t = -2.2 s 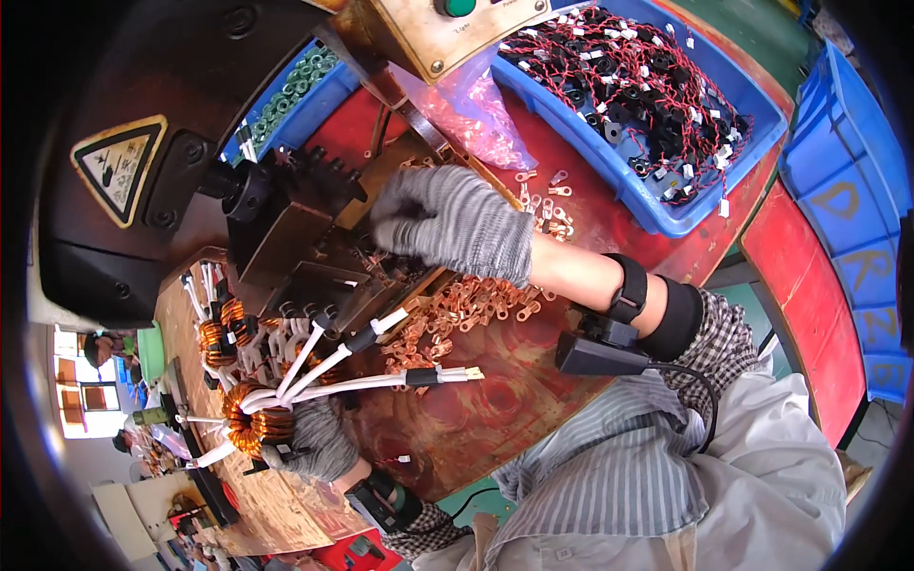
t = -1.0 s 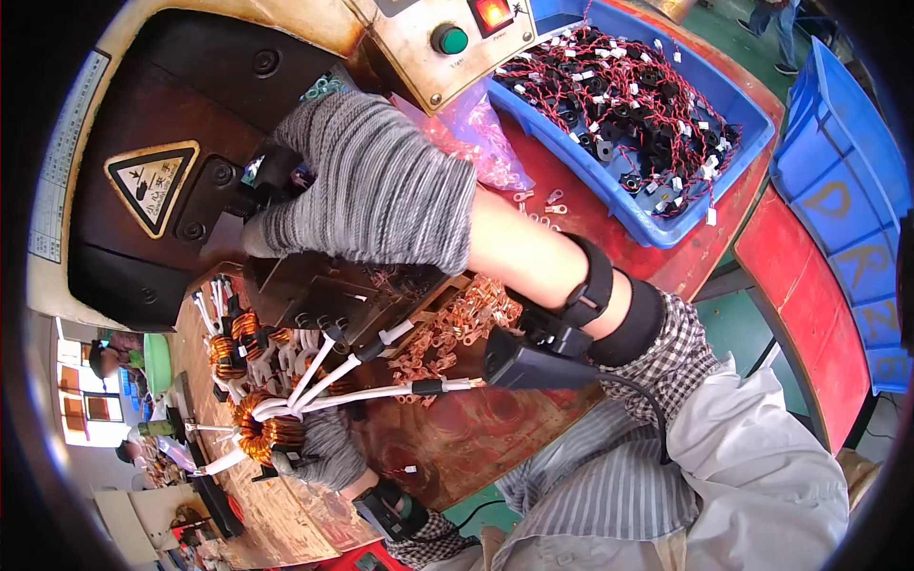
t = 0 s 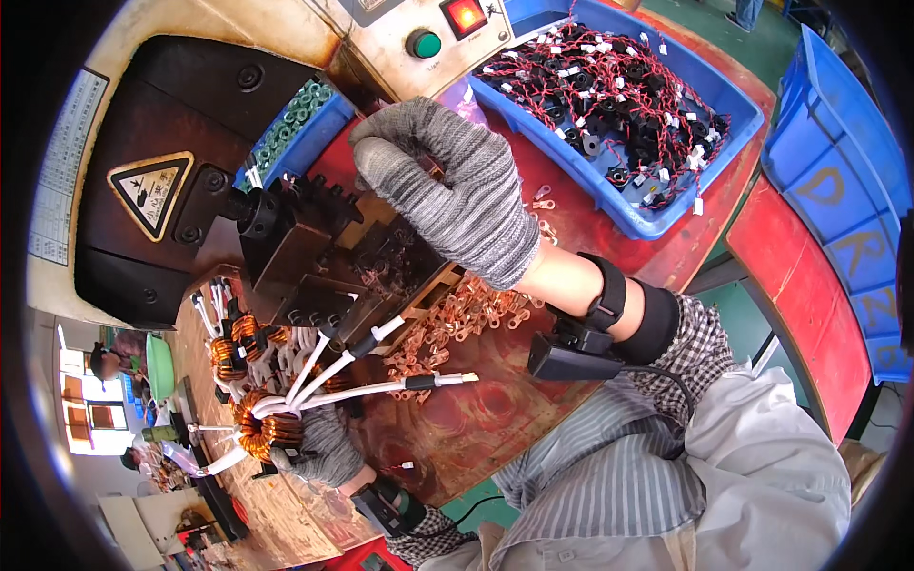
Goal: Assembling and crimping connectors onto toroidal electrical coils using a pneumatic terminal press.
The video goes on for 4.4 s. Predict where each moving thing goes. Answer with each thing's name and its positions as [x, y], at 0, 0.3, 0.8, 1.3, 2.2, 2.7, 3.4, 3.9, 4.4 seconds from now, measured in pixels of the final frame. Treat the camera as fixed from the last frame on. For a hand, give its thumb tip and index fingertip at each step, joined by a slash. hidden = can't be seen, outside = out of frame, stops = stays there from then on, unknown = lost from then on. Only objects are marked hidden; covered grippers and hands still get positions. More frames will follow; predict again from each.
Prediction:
copper toroidal coil with white leads: [266, 425] [264, 429] [262, 447] [265, 440] [277, 426] [272, 427] [266, 444] stops
copper ring terminal: hidden hidden [399, 318] [416, 324] [446, 334] [431, 326] [506, 420] [489, 564] [455, 444]
left hand: [270, 456]/[263, 402] [267, 459]/[259, 407] [277, 487]/[250, 439] [278, 490]/[251, 435] [282, 466]/[278, 404] [282, 480]/[265, 416] [288, 495]/[265, 422] [288, 449]/[298, 428] [274, 477]/[258, 422]
right hand: [372, 155]/[367, 141] [373, 155]/[367, 139] [403, 309]/[410, 294] [422, 364]/[443, 373] [448, 331]/[440, 371] [427, 326]/[442, 357] [446, 417]/[426, 377] [427, 336]/[448, 310] [461, 330]/[458, 315]

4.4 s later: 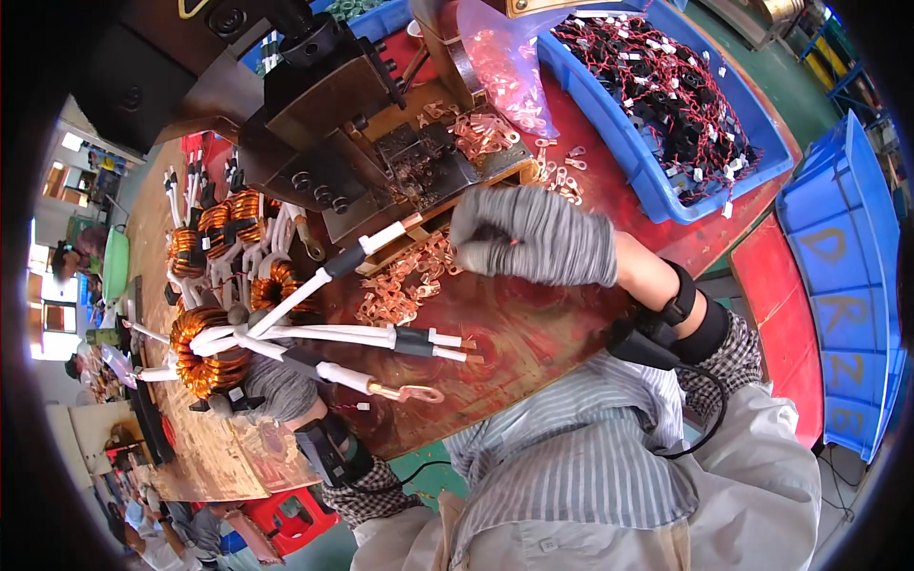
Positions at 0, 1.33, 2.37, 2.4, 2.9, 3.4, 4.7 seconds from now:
copper toroidal coil with white leads: [208, 350] [206, 353] [207, 337] [206, 338] [206, 339] [205, 341] [205, 380]
copper ring terminal: [414, 393] [398, 416] [351, 289] [348, 289] [339, 289] [331, 289] [453, 544]
copper ring terminal: hidden [414, 224] [389, 177] [388, 175] [388, 175] [365, 190] [483, 417]
right hand: [473, 259]/[471, 243] [435, 211]/[426, 206] [399, 161]/[398, 158] [399, 160]/[398, 157] [401, 162]/[398, 156] [437, 114]/[436, 119] [380, 246]/[421, 214]

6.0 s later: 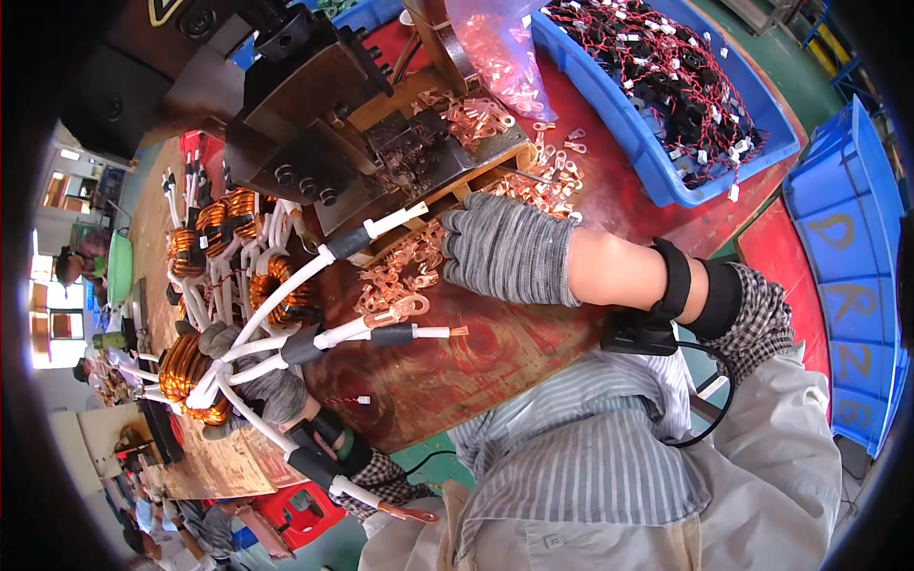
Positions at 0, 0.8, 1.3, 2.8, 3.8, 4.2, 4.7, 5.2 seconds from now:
copper ring terminal: [414, 514] [398, 541] [400, 527] hidden [381, 515] [425, 538] [421, 546] [417, 555]
copper ring terminal: [400, 308] [383, 358] [378, 330] hidden [325, 316] [449, 371] [403, 458] [435, 416]
small copper ring terminal: hidden [427, 214] [418, 221] [378, 168] [401, 226] [424, 276] [471, 376] [473, 360]
left hand: [213, 354]/[208, 330] [217, 365]/[205, 345] [211, 386]/[206, 348] unknown
right hand: [483, 267]/[469, 256] [441, 216]/[425, 201] [439, 213]/[424, 201] [393, 153]/[392, 150] [425, 360]/[432, 343] [437, 231]/[458, 205] [448, 266]/[442, 247] [467, 271]/[462, 247]

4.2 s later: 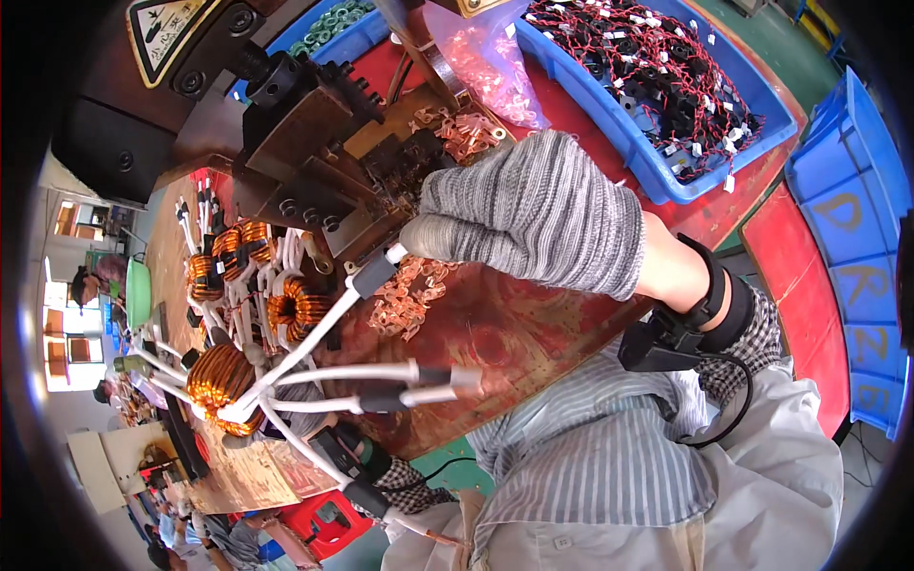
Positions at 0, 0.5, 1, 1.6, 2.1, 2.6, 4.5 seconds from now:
copper toroidal coil with white leads: [224, 388] [215, 407] [219, 401] [223, 391] [220, 397] [223, 409] [218, 401]
copper ring terminal: [444, 540] [440, 548] [436, 556] [426, 553] [425, 548] [436, 484] [419, 504]
copper ring terminal: [464, 378] [422, 463] [453, 422] [445, 405] [432, 385] [408, 311] [401, 330]
small copper ring terminal: [436, 287] [486, 381] [487, 366] [489, 359] [482, 354] [449, 312] [455, 314]
copper ring terminal: hidden hidden hidden [450, 246] [442, 256] [391, 212] [422, 236]
right hand: [430, 251]/[452, 223] [454, 278]/[448, 260] [474, 281]/[468, 259] [461, 253]/[452, 244] [462, 251]/[446, 244] [410, 198]/[400, 195] [418, 172]/[422, 175]

